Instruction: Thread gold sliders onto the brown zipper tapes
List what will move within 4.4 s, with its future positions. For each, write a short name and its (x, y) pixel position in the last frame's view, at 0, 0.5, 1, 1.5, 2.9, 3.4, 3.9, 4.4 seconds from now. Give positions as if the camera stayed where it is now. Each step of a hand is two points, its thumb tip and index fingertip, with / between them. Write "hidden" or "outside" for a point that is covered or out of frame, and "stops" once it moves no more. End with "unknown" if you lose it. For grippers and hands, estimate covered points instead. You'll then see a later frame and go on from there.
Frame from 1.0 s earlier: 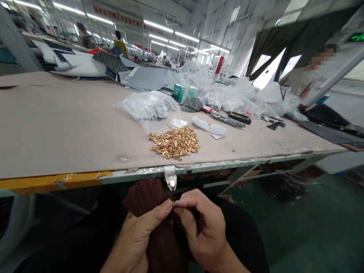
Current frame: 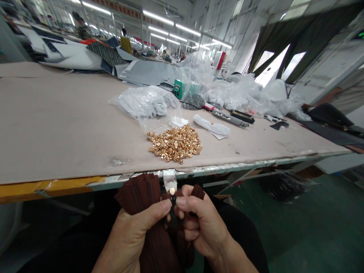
large bundle of brown zipper tapes: (144, 203) (144, 200) (143, 198) (142, 198) (141, 200) (147, 196) (147, 197) (147, 206)
small bunch of brown zipper tapes: (197, 193) (196, 192) (197, 192) (198, 194) (193, 188) (183, 156) (178, 170) (210, 166)
left hand: (173, 199)/(170, 198) (174, 195)/(168, 193) (175, 194)/(166, 191) (174, 194)/(165, 191) (171, 195)/(164, 188) (172, 189)/(164, 181) (173, 188)/(166, 178) (176, 206)/(173, 214)
right hand: (177, 200)/(188, 203) (174, 198)/(185, 203) (174, 192)/(183, 200) (175, 193)/(183, 201) (172, 185)/(180, 195) (166, 151)/(167, 155) (170, 168)/(169, 183) (184, 169)/(195, 176)

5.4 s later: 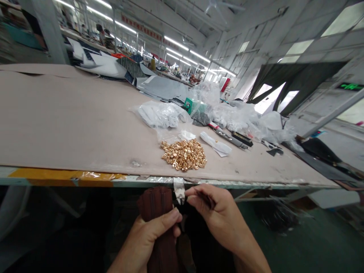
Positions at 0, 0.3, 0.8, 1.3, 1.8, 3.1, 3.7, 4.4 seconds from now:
large bundle of brown zipper tapes: (158, 209) (159, 208) (160, 206) (164, 210) (163, 211) (160, 214) (152, 203) (159, 197)
small bunch of brown zipper tapes: (207, 201) (205, 213) (204, 217) (198, 204) (190, 231) (206, 219) (205, 204) (201, 199)
gold zipper slider: (187, 199) (182, 213) (182, 206) (180, 192) (182, 197) stops
left hand: (180, 210)/(178, 216) (182, 211)/(179, 220) (184, 209)/(180, 210) (188, 208)/(183, 201) (185, 220)/(178, 218) (184, 214)/(175, 206) (179, 206)/(171, 202) (183, 203)/(180, 200)
right hand: (188, 195)/(186, 201) (180, 216)/(185, 220) (185, 210)/(178, 204) (185, 196)/(180, 192) (159, 229)/(169, 217) (186, 215)/(186, 218) (190, 207)/(194, 217) (186, 199)/(188, 212)

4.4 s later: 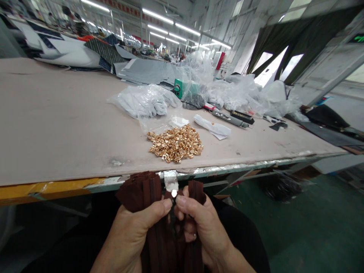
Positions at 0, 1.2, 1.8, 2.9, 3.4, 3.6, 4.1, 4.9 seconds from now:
large bundle of brown zipper tapes: (144, 199) (142, 200) (146, 200) (141, 206) (145, 209) (144, 210) (145, 214) (154, 224)
small bunch of brown zipper tapes: (197, 192) (197, 186) (180, 161) (183, 164) (197, 214) (188, 218) (188, 190) (202, 207)
gold zipper slider: hidden hidden hidden (174, 164) (173, 209) (173, 207) (173, 201) (173, 193)
left hand: (175, 201)/(171, 198) (176, 196)/(166, 192) (172, 197)/(166, 185) (172, 205)/(165, 216) (173, 211)/(172, 213) (174, 210)/(171, 213) (176, 217)/(169, 202) (192, 237)/(179, 205)
right hand: (178, 195)/(183, 208) (178, 186)/(183, 199) (164, 160)/(166, 163) (180, 164)/(179, 167) (175, 206)/(179, 213) (171, 207)/(170, 207) (158, 194)/(172, 197) (175, 209)/(184, 221)

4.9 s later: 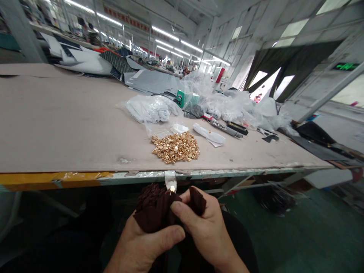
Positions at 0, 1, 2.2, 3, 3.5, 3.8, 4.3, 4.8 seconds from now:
large bundle of brown zipper tapes: (156, 212) (144, 205) (148, 192) (144, 192) (144, 190) (142, 190) (142, 191) (145, 190)
small bunch of brown zipper tapes: (197, 201) (198, 202) (192, 185) (189, 182) (194, 185) stops
left hand: (187, 223)/(177, 198) (171, 203)/(164, 199) (175, 194)/(169, 191) (171, 190)/(165, 184) (175, 188)/(168, 189) (173, 190)/(163, 195) (174, 190)/(164, 194) (174, 188)/(165, 188)
right hand: (174, 201)/(181, 212) (176, 203)/(175, 212) (174, 191)/(181, 197) (173, 180)/(178, 192) (174, 192)/(181, 200) (175, 195)/(184, 203) (175, 194)/(182, 203) (175, 183)/(178, 194)

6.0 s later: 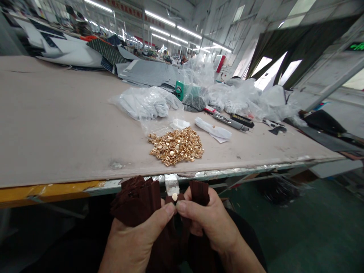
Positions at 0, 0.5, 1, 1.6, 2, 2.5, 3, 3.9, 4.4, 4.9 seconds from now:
large bundle of brown zipper tapes: (139, 203) (141, 202) (138, 203) (141, 202) (141, 203) (145, 204) (148, 208) (134, 209) (142, 211) (140, 214)
small bunch of brown zipper tapes: (199, 193) (199, 190) (200, 195) (197, 189) (195, 188) (185, 162) (195, 170) (201, 181) (200, 220) (196, 214)
gold zipper slider: hidden hidden hidden hidden hidden hidden hidden (176, 188) (175, 209) (172, 202)
left hand: (181, 201)/(166, 201) (180, 198)/(166, 194) (179, 201)/(165, 204) (176, 197)/(168, 193) (173, 198)/(165, 189) (176, 201)/(168, 190) (178, 212)/(173, 222) (166, 206)/(163, 213) (172, 209)/(167, 219) (168, 214)/(164, 214)
right hand: (176, 203)/(186, 211) (175, 199)/(182, 207) (175, 207)/(185, 215) (173, 206)/(185, 209) (177, 188)/(182, 200) (169, 157)/(175, 168) (167, 179)/(173, 173) (176, 183)/(174, 189) (178, 212)/(172, 214) (175, 209)/(172, 211)

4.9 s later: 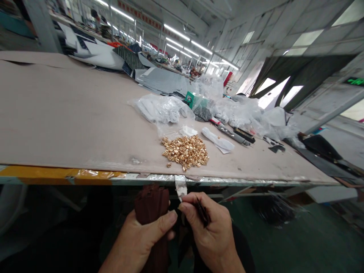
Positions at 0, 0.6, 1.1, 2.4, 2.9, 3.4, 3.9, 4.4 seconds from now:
large bundle of brown zipper tapes: (153, 206) (160, 214) (162, 214) (152, 211) (152, 210) (148, 206) (153, 197) (155, 195)
small bunch of brown zipper tapes: (202, 212) (212, 214) (212, 216) (210, 217) (205, 254) (213, 211) (205, 198) (203, 197)
left hand: (179, 208)/(172, 210) (182, 221)/(173, 217) (189, 236)/(180, 209) (183, 210)/(171, 211) (182, 213)/(168, 207) (180, 204)/(165, 200) (183, 201)/(172, 204) (187, 199)/(176, 200)
right hand: (184, 205)/(180, 207) (177, 212)/(181, 206) (182, 219)/(185, 225) (184, 218)/(184, 229) (187, 234)/(183, 235) (190, 208)/(188, 221) (189, 208)/(195, 214) (187, 205)/(193, 212)

